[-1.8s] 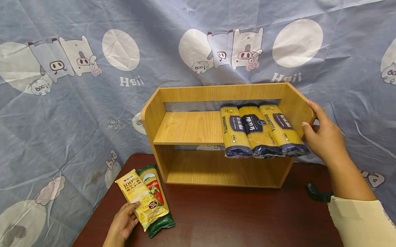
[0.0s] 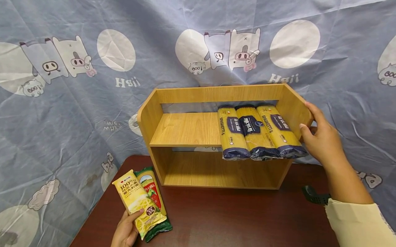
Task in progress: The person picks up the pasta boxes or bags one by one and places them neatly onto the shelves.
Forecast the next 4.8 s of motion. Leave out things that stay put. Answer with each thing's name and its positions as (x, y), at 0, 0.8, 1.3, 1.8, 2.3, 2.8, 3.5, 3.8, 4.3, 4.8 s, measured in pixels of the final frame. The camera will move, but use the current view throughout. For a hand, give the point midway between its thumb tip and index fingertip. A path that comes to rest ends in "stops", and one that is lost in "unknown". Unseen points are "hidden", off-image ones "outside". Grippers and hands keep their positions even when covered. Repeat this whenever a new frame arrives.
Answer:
yellow spaghetti bag: (139, 202) (141, 197) (137, 193) (138, 190) (139, 189) (144, 189) (158, 186) (161, 185) (166, 185) (171, 183)
left hand: (145, 204) (146, 202) (145, 200) (147, 200) (148, 201) (152, 200) (162, 196) (165, 193) (168, 192) (173, 189)

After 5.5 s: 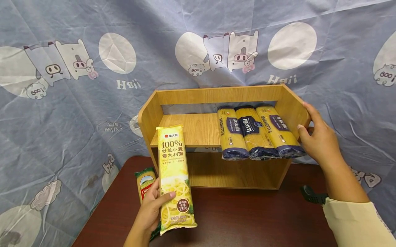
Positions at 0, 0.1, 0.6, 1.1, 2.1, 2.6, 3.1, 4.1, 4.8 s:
yellow spaghetti bag: (175, 178) (175, 178) (177, 171) (179, 164) (180, 153) (181, 152) (181, 151) (190, 143) (190, 143)
left hand: (177, 183) (177, 182) (178, 174) (180, 166) (181, 154) (174, 162) (175, 162) (184, 152) (182, 160)

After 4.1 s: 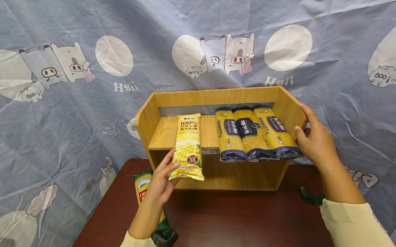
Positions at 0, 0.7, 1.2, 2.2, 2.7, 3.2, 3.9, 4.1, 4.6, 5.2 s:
yellow spaghetti bag: (187, 145) (188, 145) (188, 146) (199, 139) (204, 138) stops
left hand: (182, 154) (180, 162) (182, 162) (194, 154) (200, 154) (203, 151) (197, 160) (190, 164) (169, 175) (157, 189)

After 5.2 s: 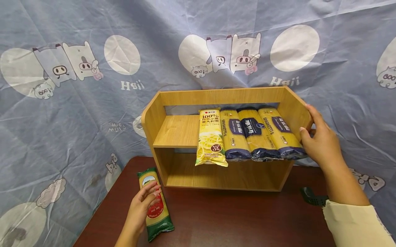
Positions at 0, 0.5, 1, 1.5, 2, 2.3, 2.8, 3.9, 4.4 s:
left hand: (161, 186) (157, 193) (153, 204) (153, 212) (156, 216) (157, 217) (157, 216) (158, 207) (160, 209)

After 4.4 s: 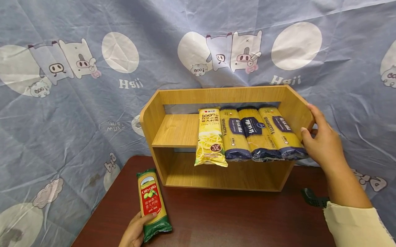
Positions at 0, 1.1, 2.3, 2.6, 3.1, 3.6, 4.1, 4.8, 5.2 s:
green and red Olivoila spaghetti bag: (153, 203) (151, 203) (150, 200) (150, 197) (147, 191) (145, 189) (145, 187) (143, 186) (150, 183)

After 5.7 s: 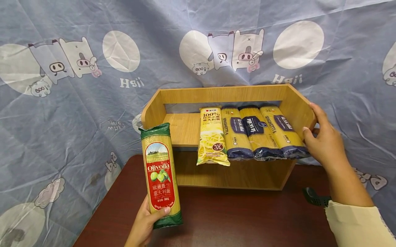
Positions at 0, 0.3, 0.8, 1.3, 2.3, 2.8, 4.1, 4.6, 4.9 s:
green and red Olivoila spaghetti bag: (161, 176) (165, 173) (173, 170) (180, 172) (181, 165) (183, 157) (185, 146) stops
left hand: (170, 197) (173, 194) (180, 191) (186, 191) (182, 174) (182, 163) (180, 164) stops

